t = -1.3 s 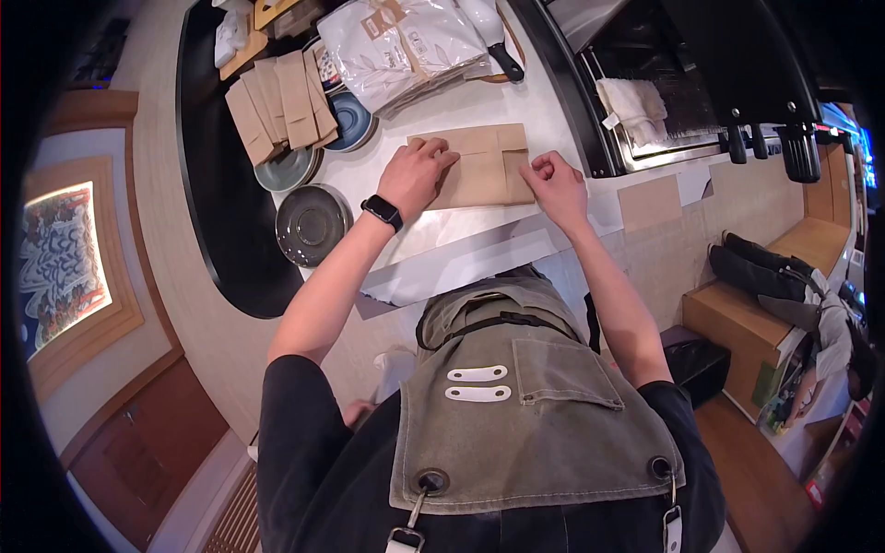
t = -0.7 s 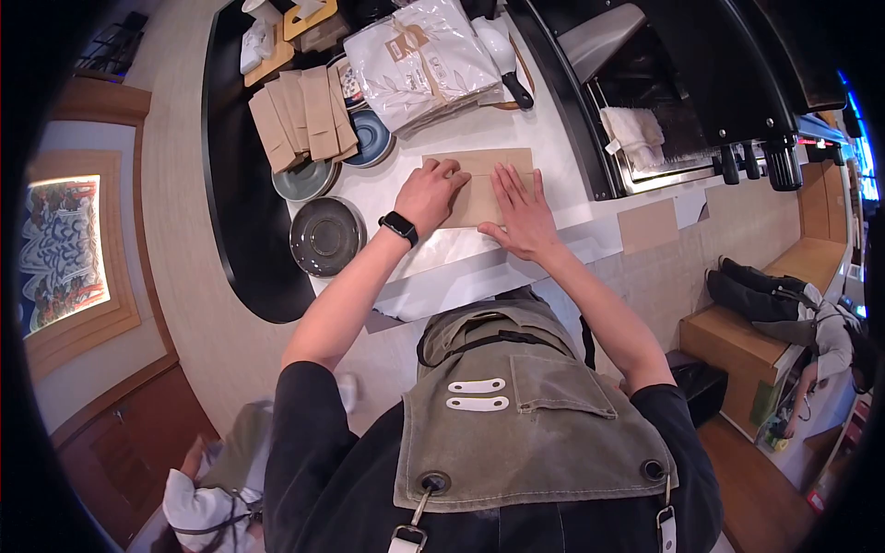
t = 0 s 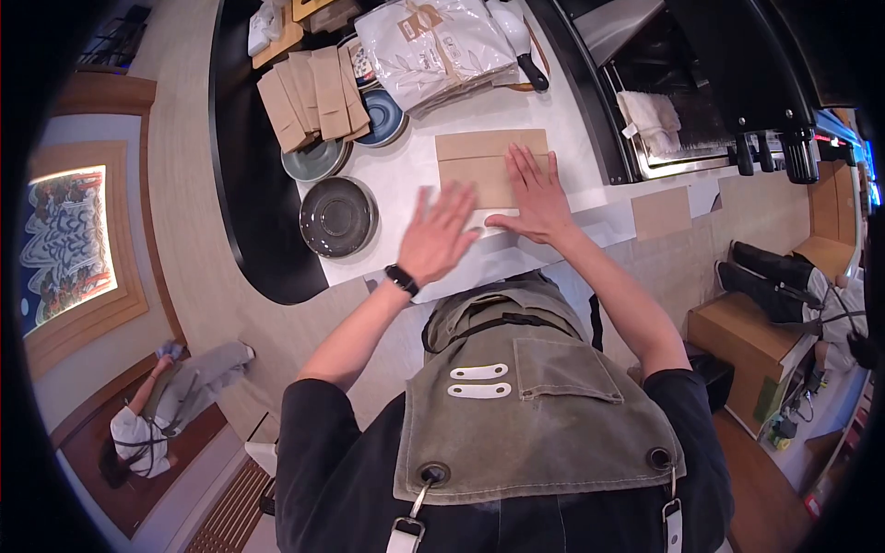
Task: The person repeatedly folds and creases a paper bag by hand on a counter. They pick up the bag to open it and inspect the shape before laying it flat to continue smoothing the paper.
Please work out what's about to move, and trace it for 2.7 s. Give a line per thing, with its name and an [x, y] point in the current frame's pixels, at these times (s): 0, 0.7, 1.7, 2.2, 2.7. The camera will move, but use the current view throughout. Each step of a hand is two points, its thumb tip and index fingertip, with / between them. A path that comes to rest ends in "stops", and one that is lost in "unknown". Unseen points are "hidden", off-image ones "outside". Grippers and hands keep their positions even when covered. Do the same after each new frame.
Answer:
left hand: [477, 234]/[471, 192] [493, 228]/[504, 200] [493, 223]/[508, 202] [444, 239]/[450, 210] [496, 232]/[502, 199]

